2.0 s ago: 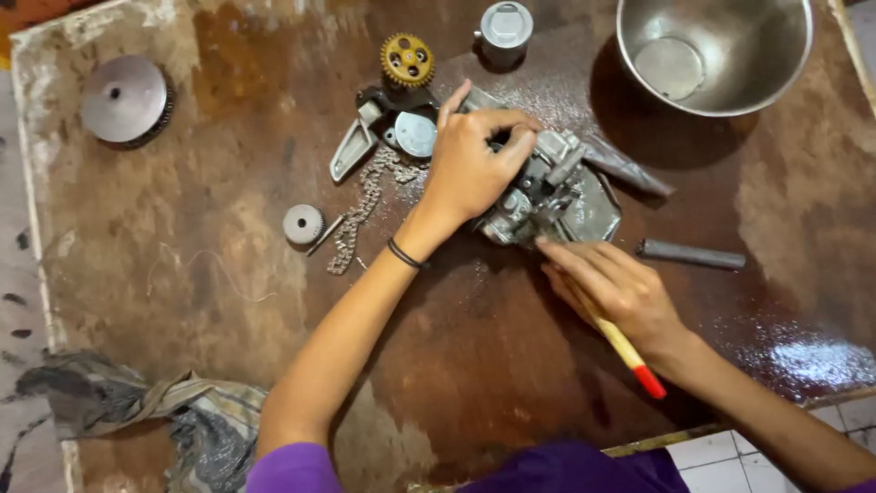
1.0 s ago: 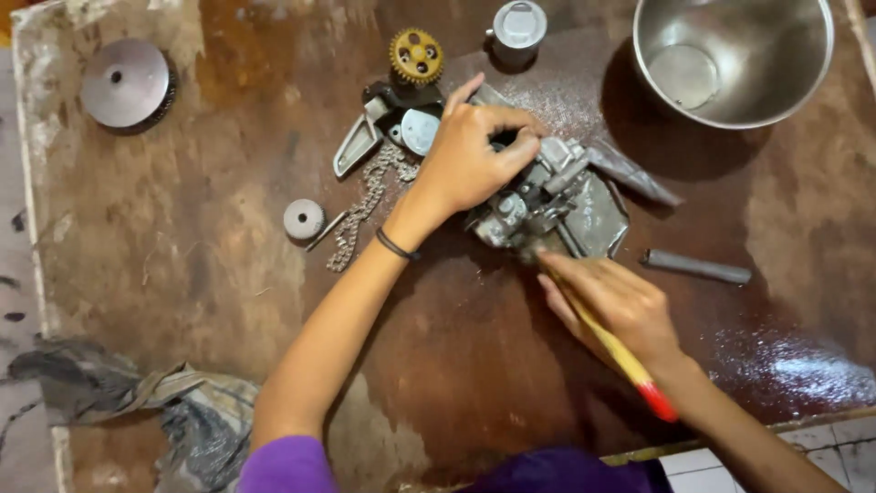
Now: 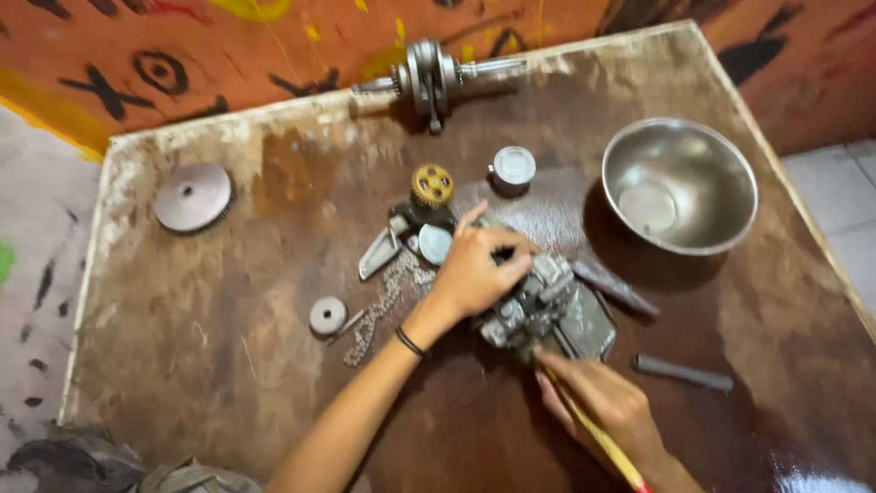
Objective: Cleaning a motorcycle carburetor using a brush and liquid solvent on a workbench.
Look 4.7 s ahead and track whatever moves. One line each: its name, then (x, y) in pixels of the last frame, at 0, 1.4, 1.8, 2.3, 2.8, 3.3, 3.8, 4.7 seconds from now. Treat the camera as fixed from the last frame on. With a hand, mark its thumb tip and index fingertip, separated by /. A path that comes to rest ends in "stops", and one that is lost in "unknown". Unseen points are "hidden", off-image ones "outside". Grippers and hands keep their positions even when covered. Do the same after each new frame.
metal carburetor: (527, 290) (522, 285) (517, 288) (512, 287) (488, 288) (481, 297) (468, 292) (472, 290)
yellow paintbrush with red tip: (589, 425) (584, 419) (610, 406) (649, 361) (607, 395) (581, 415) (589, 422) (568, 410)
large toothed metal pulley disc: (193, 197) (193, 197) (193, 197) (193, 197) (193, 197) (193, 197) (193, 197) (245, 180)
left hand: (528, 257)/(534, 256) (525, 256)/(530, 256) (524, 257)/(531, 256) (510, 260)/(525, 255) (458, 266)/(493, 252) (515, 314)/(498, 263) (470, 272)/(478, 259) (277, 184)/(210, 165)
right hand: (543, 379)/(541, 351) (543, 372)/(535, 341) (562, 364)/(562, 339) (587, 334)/(582, 309) (544, 365)/(538, 334) (521, 383)/(516, 352) (525, 369)/(525, 340) (511, 369)/(508, 340)

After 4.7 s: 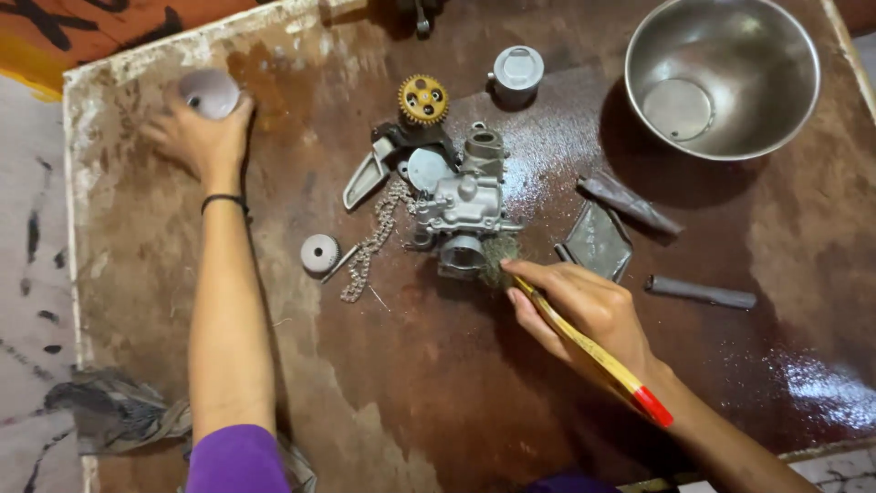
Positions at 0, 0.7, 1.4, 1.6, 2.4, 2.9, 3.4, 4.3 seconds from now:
yellow paintbrush with red tip: (578, 338) (571, 347) (562, 318) (576, 327) (572, 348) (564, 333) (595, 336) (545, 347)
large toothed metal pulley disc: (208, 96) (307, 54) stops
left hand: (249, 100)/(167, 80) (469, 159)/(476, 127) (479, 186)/(505, 183) (475, 188)/(502, 185) (461, 189)/(498, 185) (462, 188)/(499, 183) (463, 195)/(503, 192) (460, 176)/(506, 184)
right hand: (515, 297)/(511, 265) (511, 293)/(510, 264) (508, 286)/(507, 256) (514, 284)/(516, 252) (511, 310)/(504, 282) (504, 302)/(500, 268) (524, 277)/(525, 239) (486, 282)/(484, 263)

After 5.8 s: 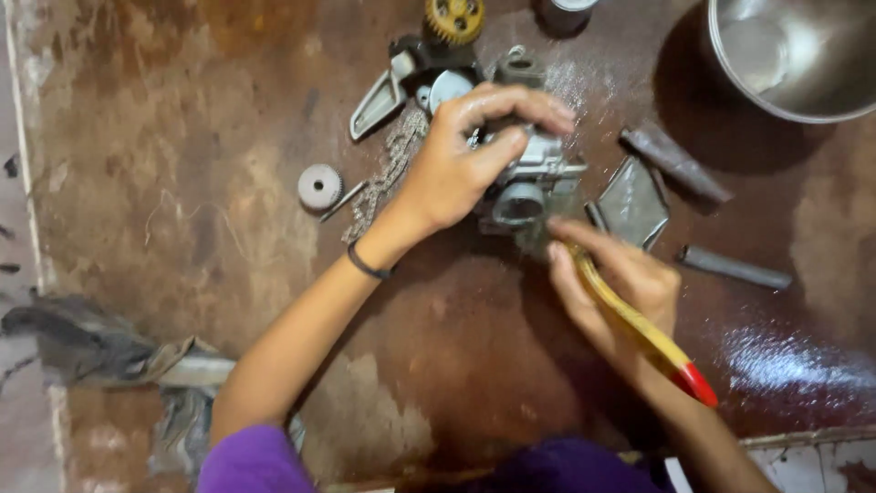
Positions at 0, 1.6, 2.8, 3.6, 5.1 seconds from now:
metal carburetor: (524, 157) (514, 156) (509, 161) (492, 153) (510, 157)
yellow paintbrush with red tip: (619, 308) hidden (627, 297) (651, 260) (700, 248)
left hand: (518, 147)/(556, 139) (514, 144)/(549, 133) (493, 143)/(523, 131) (458, 126)/(506, 86) (524, 220)/(507, 120)

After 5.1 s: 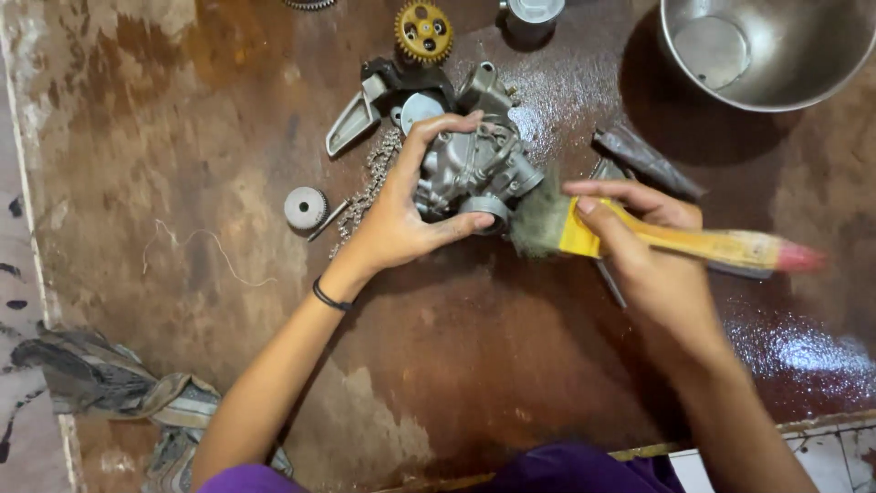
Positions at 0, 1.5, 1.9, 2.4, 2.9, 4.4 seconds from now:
yellow paintbrush with red tip: (664, 237) (623, 281) (620, 298) (597, 291) (690, 235) (660, 157)
right hand: (595, 191)/(580, 178) (561, 227)/(551, 206) (550, 244)/(544, 221) (540, 255)/(533, 231) (601, 200)/(589, 185) (585, 159)/(566, 160)

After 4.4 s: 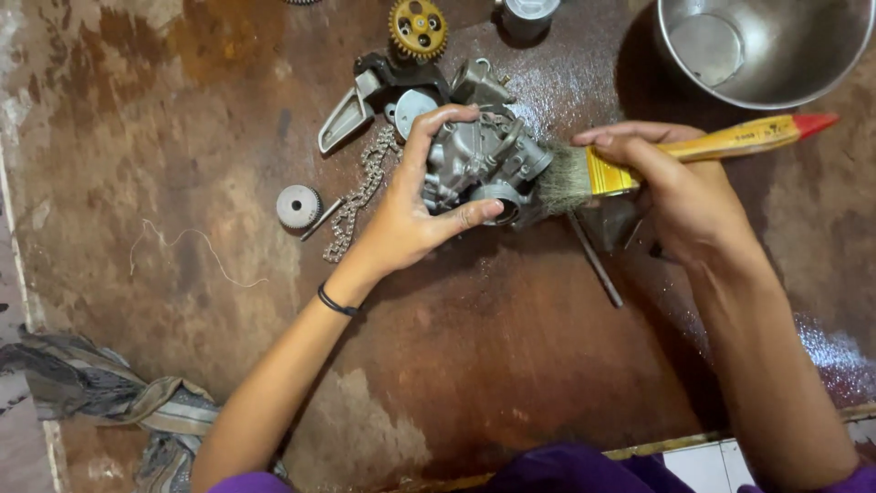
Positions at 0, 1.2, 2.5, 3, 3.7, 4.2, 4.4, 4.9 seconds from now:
metal carburetor: (479, 157) (483, 195) (464, 188) (472, 195) (481, 191) (485, 195) (474, 198) (474, 195)
yellow paintbrush with red tip: (677, 153) (668, 172) (614, 253) (624, 290) (643, 277) (595, 301) (628, 308) (600, 294)
left hand: (499, 217)/(466, 117) (478, 276)/(501, 140) (438, 248)/(465, 135) (430, 247)/(470, 148) (486, 258)/(457, 127) (472, 272)/(464, 139) (469, 272)/(464, 141) (461, 270)/(463, 140)
right hand: (599, 155)/(579, 155) (575, 184)/(556, 175) (537, 227)/(528, 195) (536, 258)/(537, 223) (558, 221)/(564, 194) (521, 254)/(520, 221) (528, 243)/(529, 207) (529, 254)/(525, 222)

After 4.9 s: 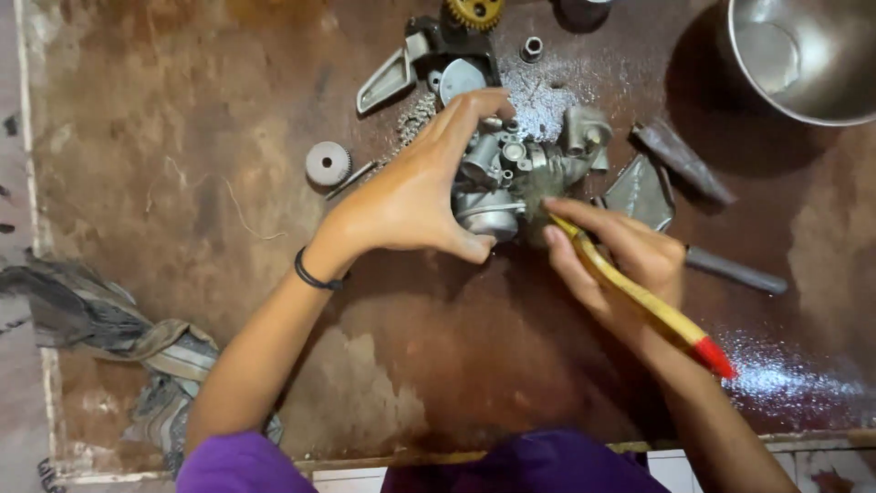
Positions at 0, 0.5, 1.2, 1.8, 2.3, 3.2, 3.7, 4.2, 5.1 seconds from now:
metal carburetor: (509, 171) (514, 175) (515, 176) (525, 161) (524, 163) (521, 163) (513, 164) stops
yellow paintbrush with red tip: (627, 285) (621, 305) (640, 351) (650, 315) (662, 313) (726, 176) (697, 156) (732, 146) (689, 159)
left hand: (484, 247)/(506, 112) (480, 256)/(516, 112) (491, 261)/(516, 103) (518, 232)/(526, 107) (500, 198)/(544, 133) (516, 215)/(538, 126) (520, 217)/(527, 105) (518, 218)/(520, 107) (499, 207)/(509, 99)
right hand: (557, 238)/(558, 205) (551, 259)/(549, 229) (563, 265)/(573, 236) (566, 232)/(571, 203) (569, 243)/(567, 215) (623, 181)/(608, 147) (566, 155)/(564, 139) (620, 135)/(594, 130) (581, 121)/(568, 135)

